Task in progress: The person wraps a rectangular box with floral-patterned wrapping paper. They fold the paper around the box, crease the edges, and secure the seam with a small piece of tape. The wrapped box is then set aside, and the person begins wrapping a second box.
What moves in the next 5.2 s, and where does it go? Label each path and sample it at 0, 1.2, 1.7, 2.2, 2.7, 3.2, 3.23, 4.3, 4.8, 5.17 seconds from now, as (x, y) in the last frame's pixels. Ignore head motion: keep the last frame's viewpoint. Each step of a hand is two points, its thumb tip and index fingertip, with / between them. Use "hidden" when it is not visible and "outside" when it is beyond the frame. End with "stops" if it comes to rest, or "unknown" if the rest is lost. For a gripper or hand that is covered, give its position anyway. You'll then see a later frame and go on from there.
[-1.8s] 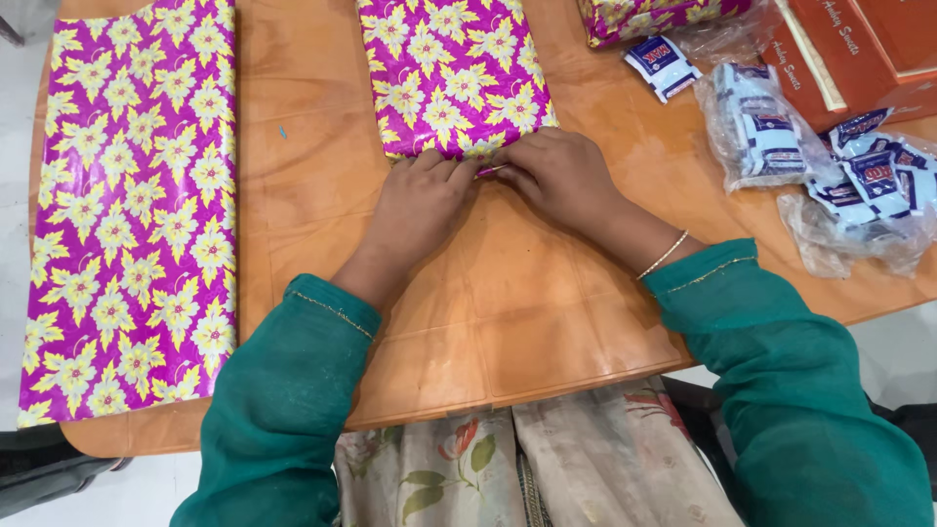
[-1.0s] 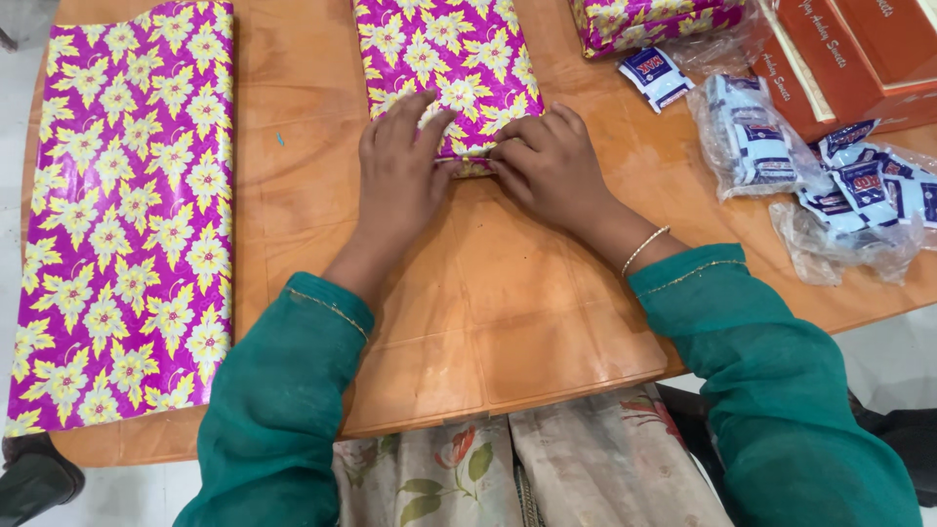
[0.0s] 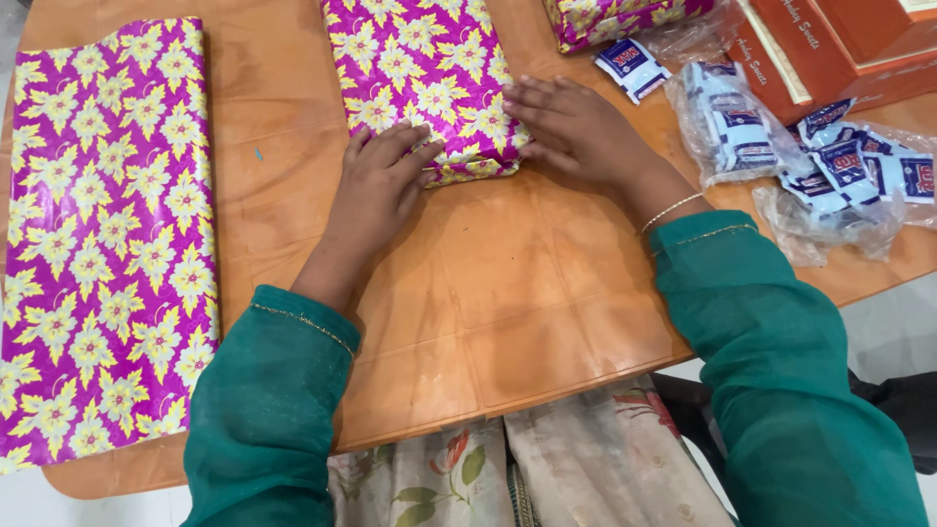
left hand: (425, 178)/(438, 145) (458, 188)/(457, 173) (454, 178)/(452, 169) (455, 175)/(455, 162) (454, 191)/(441, 166) (456, 185)/(440, 173) (455, 185)/(440, 173) (461, 192)/(445, 168) (459, 186)/(447, 172) (457, 182)/(449, 172)
right hand: (522, 153)/(506, 106) (469, 165)/(465, 139) (482, 164)/(466, 142) (478, 174)/(485, 161) (487, 172)/(493, 160) (477, 182)/(491, 171) (477, 182)/(490, 170) (492, 176)/(498, 162) (496, 179)/(509, 167) (497, 177)/(502, 159)

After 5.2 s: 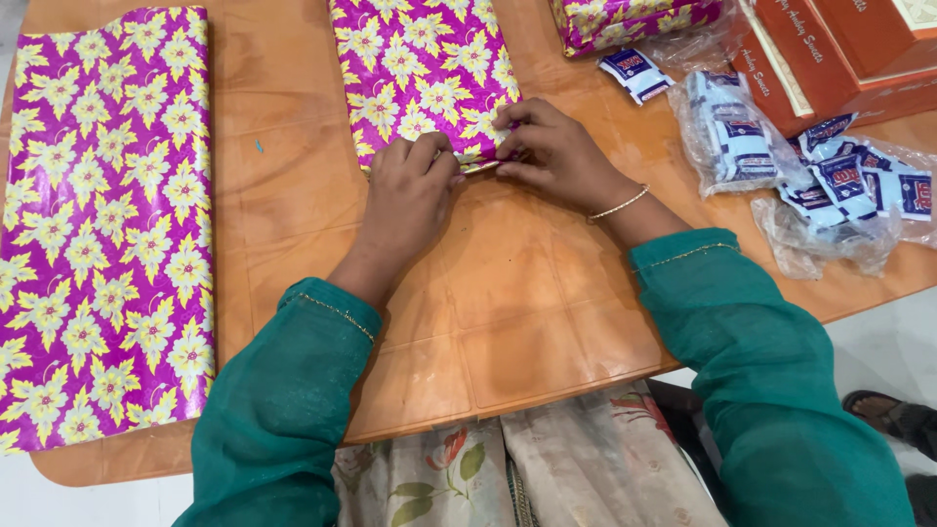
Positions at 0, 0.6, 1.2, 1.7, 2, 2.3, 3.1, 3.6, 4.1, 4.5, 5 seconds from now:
left hand: (460, 180)/(452, 169) (459, 181)/(449, 172) (454, 204)/(443, 172) (444, 193)/(433, 176) (421, 189)/(415, 183) (416, 189)/(409, 192) (433, 187)/(420, 166) (422, 168)/(419, 155) (378, 135)/(389, 123) (446, 176)/(451, 134) (459, 168)/(460, 130)
right hand: (500, 176)/(506, 157) (498, 185)/(507, 171) (479, 188)/(490, 172) (477, 186)/(486, 171) (476, 187)/(488, 172) (479, 185)/(489, 174) (473, 188)/(485, 172) (473, 169)/(491, 155) (482, 161)/(495, 142) (492, 161)/(502, 144) (620, 73)/(653, 56)

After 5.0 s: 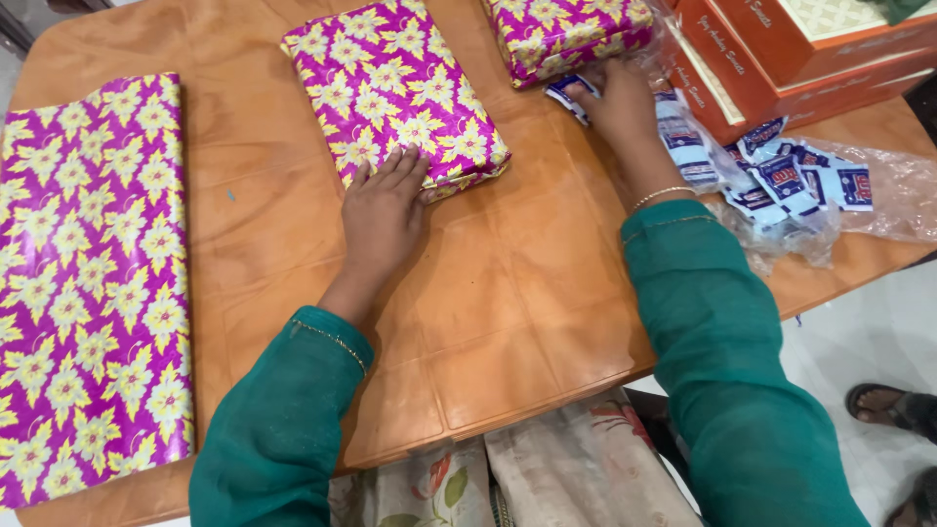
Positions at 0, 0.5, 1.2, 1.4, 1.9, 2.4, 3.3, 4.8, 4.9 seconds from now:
box wrapped in magenta floral paper: (395, 94) (393, 96) (385, 100) (384, 102) (383, 104) (385, 108) (387, 110) (383, 112) (379, 114)
blue and white sachet strip: (577, 97) (567, 94) (513, 135) (485, 166) (463, 178) (439, 191) (437, 203) hidden (598, 146)
left hand: (427, 192)/(424, 157) (438, 193)/(429, 156) (440, 200)/(428, 158) (441, 207)/(435, 163) (442, 206)/(431, 152) (432, 206)/(417, 140) (440, 226)/(423, 145) stops
right hand: (569, 94)/(597, 76) (575, 109)/(582, 84) (520, 148)/(515, 136) (503, 167)/(489, 153) (486, 178)/(473, 161) (451, 191)/(439, 181) (446, 209)/(441, 193) (544, 144)/(535, 103) (495, 179)/(472, 160)

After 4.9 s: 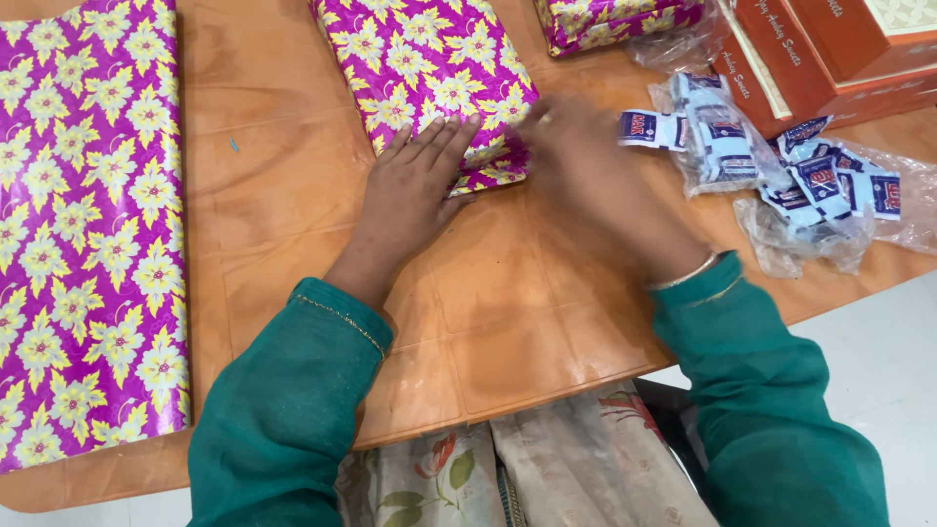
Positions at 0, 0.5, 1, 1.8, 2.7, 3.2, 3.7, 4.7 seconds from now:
left hand: (472, 200)/(472, 115) (471, 197)/(473, 114) (470, 194)/(479, 141) (461, 168)/(454, 148) (449, 165)/(449, 151) stops
right hand: (538, 155)/(517, 132) (545, 203)/(522, 167) (540, 192)/(538, 161) (506, 155)/(521, 142) (520, 160)/(512, 108) (511, 146)/(512, 84) (512, 181)/(476, 135) (524, 183)/(491, 147)

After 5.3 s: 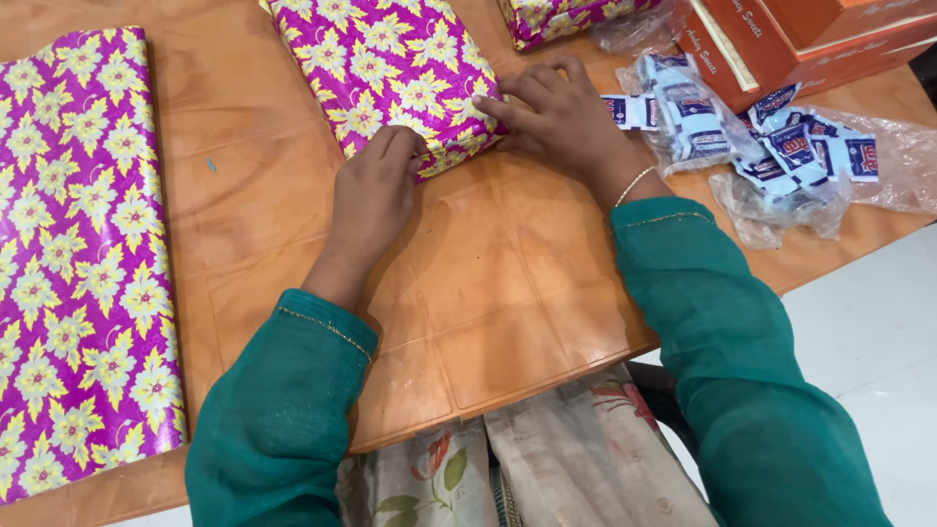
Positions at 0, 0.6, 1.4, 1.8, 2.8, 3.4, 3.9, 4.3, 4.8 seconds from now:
box wrapped in magenta floral paper: (385, 63) (389, 66) (394, 66) (394, 66) (390, 80) (389, 81) (391, 78) (395, 81) (377, 70)
left hand: (416, 158)/(416, 151) (416, 160)/(415, 152) (412, 162)/(415, 157) (411, 167)/(415, 158) (396, 169)/(401, 144) (368, 202)/(390, 145) (394, 180)/(383, 112) (403, 190)/(382, 117) (388, 188)/(389, 136)
right hand: (502, 148)/(482, 102) (506, 145)/(518, 133) (518, 141)/(532, 135) (506, 147)/(499, 101) (452, 174)/(452, 140) (448, 173)/(447, 138) (451, 172)/(450, 138) (452, 176)/(451, 141) (466, 168)/(455, 96)

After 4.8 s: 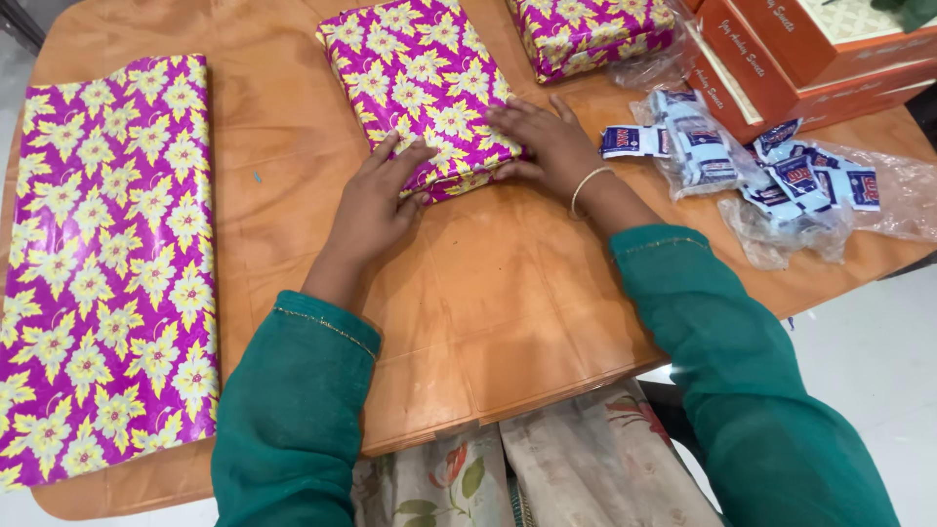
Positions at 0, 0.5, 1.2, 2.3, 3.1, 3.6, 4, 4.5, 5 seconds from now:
box wrapped in magenta floral paper: (420, 94) (419, 86) (416, 75) (490, 78) outside outside outside outside outside
left hand: (423, 197)/(427, 151) (412, 207)/(430, 160) (408, 193)/(406, 143) (421, 112)/(435, 110) outside (630, 38)/outside (600, 21)/outside (334, 176)/(261, 121) (273, 243)/(198, 216)
right hand: (494, 182)/(486, 119) (506, 159)/(503, 96) (499, 159)/(496, 109) (618, 51)/(577, 57) (750, 29)/(741, 20) (676, 43)/(658, 46) (648, 51)/(659, 37) (585, 94)/(590, 81) (403, 250)/(401, 237)

